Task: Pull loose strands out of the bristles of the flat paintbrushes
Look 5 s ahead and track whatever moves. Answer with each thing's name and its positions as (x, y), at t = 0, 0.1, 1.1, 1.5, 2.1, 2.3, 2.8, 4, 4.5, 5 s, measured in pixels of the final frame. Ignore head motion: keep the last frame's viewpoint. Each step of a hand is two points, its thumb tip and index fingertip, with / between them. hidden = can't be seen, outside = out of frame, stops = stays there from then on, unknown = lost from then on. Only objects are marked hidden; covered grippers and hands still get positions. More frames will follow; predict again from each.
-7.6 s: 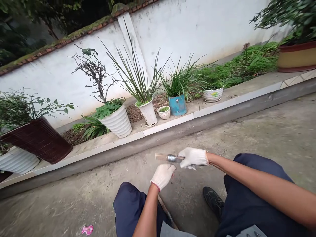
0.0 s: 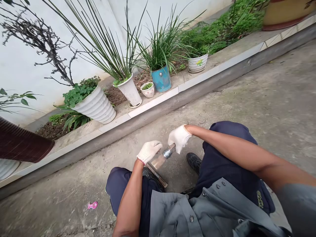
wooden stick with thick wire coil: (168, 152) (164, 146) (158, 133) (170, 142) (157, 125) (164, 130) (167, 151) (159, 122) (171, 159) (163, 126)
right hand: (180, 155)/(179, 151) (174, 150)/(174, 146) (164, 139)/(167, 136) (180, 140)/(178, 139) (162, 133)/(165, 131) (173, 133)/(171, 130) (178, 154)/(177, 149) (165, 127)/(168, 126) (185, 160)/(183, 155) (173, 128)/(171, 126)

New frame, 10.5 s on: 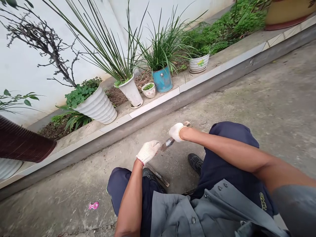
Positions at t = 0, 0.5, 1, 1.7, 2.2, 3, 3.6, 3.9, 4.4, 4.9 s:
wooden stick with thick wire coil: hidden (155, 130) (175, 155) (163, 142) (156, 133) (166, 154) (158, 129) (173, 160) (153, 119) (177, 164)
wooden stick with thin wire winding: (159, 176) (159, 174) (159, 175) (159, 174) (159, 173) (153, 178) (149, 181) (151, 183) (155, 187) (155, 185)

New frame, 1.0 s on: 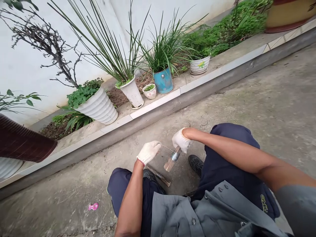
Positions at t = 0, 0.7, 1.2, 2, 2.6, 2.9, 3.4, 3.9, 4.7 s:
wooden stick with thick wire coil: (175, 156) (164, 142) (156, 134) (167, 155) (159, 130) (173, 161) (154, 120) (177, 165) (177, 154)
wooden stick with thin wire winding: (159, 176) (160, 174) (160, 174) (154, 178) (149, 182) (151, 183) (156, 188) (155, 186) (155, 185)

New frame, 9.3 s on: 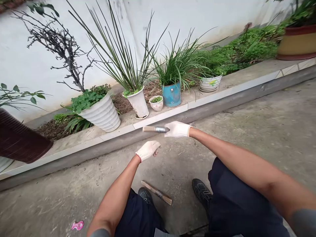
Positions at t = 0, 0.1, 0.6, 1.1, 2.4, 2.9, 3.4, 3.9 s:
wooden stick with thick wire coil: (160, 130) (162, 124) (176, 152) (169, 126) (178, 144) (166, 130) (180, 151) (167, 127)
left hand: (160, 144)/(161, 149) (162, 145)/(163, 149) (160, 143)/(160, 149) (168, 150)/(167, 154) (164, 148)/(163, 154) (166, 146)/(165, 153) (165, 148)/(165, 153) (168, 148)/(167, 154)
right hand: (165, 137)/(167, 134) (166, 129)/(168, 128) (189, 152)/(186, 151) (173, 129)/(176, 129) (185, 146)/(183, 143) (169, 138)/(170, 137) (187, 153)/(187, 149) (169, 134)/(172, 133)

